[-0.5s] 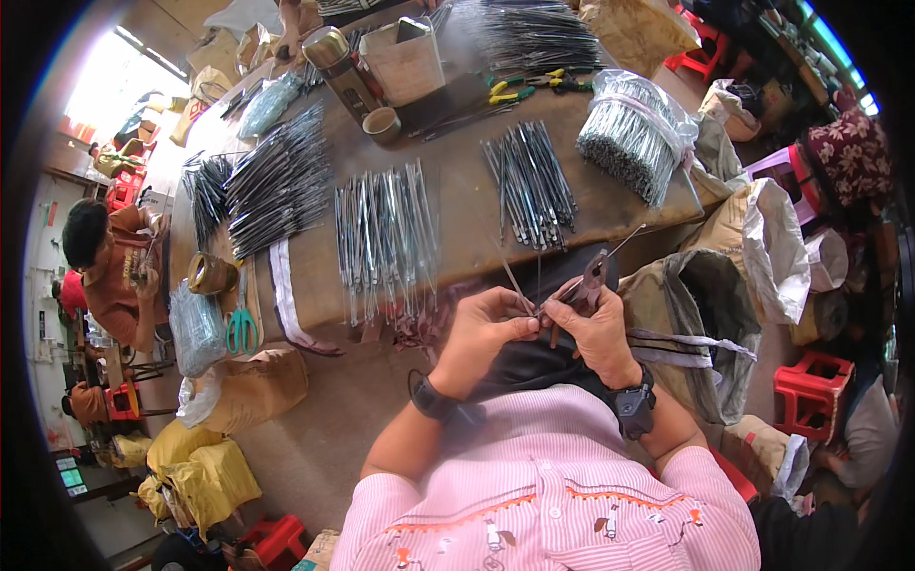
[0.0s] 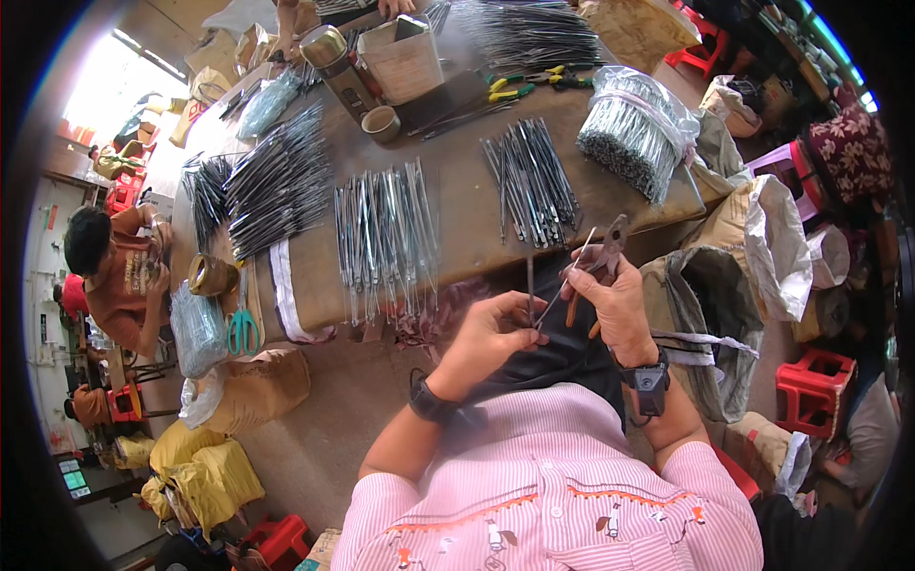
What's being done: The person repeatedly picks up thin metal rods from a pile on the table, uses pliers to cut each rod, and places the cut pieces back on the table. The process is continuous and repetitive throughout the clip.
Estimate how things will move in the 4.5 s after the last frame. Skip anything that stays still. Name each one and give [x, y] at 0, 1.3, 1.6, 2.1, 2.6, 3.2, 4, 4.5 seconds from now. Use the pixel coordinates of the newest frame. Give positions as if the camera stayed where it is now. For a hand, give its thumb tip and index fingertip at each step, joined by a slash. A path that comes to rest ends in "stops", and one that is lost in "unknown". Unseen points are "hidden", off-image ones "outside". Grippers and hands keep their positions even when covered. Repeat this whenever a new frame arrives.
metal pliers with brown handles: [603, 263] [613, 290] [590, 299] [582, 300] [579, 289] [548, 265] [578, 277] [673, 242]
flat metal rib: [530, 291] [553, 317] [593, 349] [596, 341] [584, 281] [509, 241] hidden hidden
thin metal rod: [565, 278] [555, 266] [564, 271] [563, 271] [557, 259] [516, 229] hidden hidden
left hand: [539, 336]/[546, 306] [537, 302]/[541, 285] [537, 301]/[546, 283] [534, 301]/[543, 280] [529, 299]/[523, 274] [483, 292]/[477, 269] [507, 231]/[488, 217] [451, 246]/[455, 242]
right hand: [575, 269]/[577, 255] [616, 308]/[594, 295] [595, 339]/[578, 298] [597, 324]/[591, 304] [593, 313]/[592, 301] [563, 293]/[559, 276] [581, 315]/[569, 305] [674, 233]/[668, 230]

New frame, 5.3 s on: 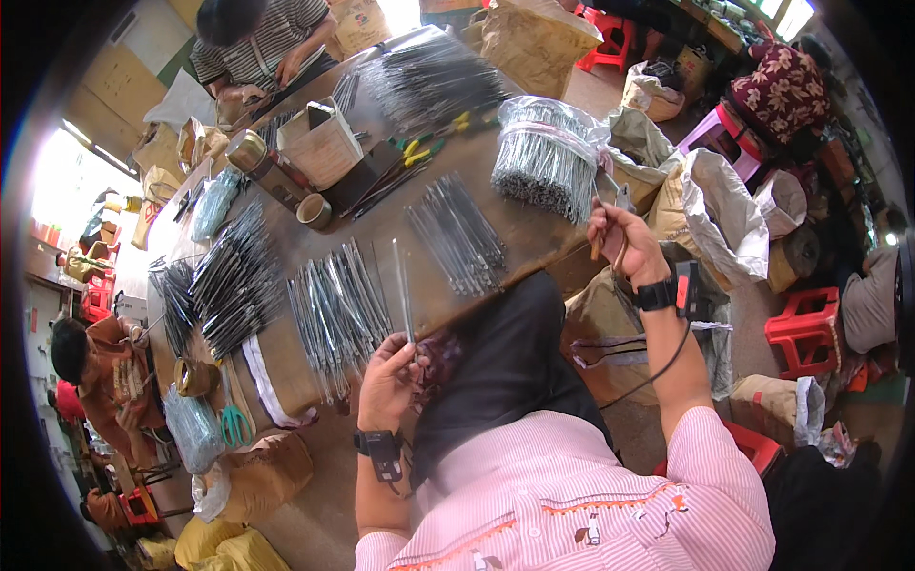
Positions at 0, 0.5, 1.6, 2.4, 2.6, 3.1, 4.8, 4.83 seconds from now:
metal pliers with brown handles: [615, 221] [588, 261] [535, 298] [534, 302] [550, 280] [541, 290] [543, 327] [545, 321]
flat metal rib: [403, 293] [450, 310] [482, 322] [462, 352] [460, 352] [462, 348] [449, 289] [410, 290]
thin metal rod: hidden [568, 265] [510, 317] [515, 312] [517, 322] [518, 324] [452, 285] [412, 287]
left hand: [409, 343]/[410, 336] [453, 356]/[452, 343] [502, 380]/[505, 357] [503, 352]/[494, 349] [507, 356]/[501, 345] [509, 358]/[511, 345] [412, 330]/[410, 311] [393, 330]/[390, 311]
right hand: [606, 203]/[597, 205] [568, 259]/[564, 261] [515, 316]/[511, 303] [513, 315]/[511, 299] [532, 285]/[527, 274] [529, 290]/[523, 287] [561, 353]/[538, 324] [562, 351]/[538, 323]

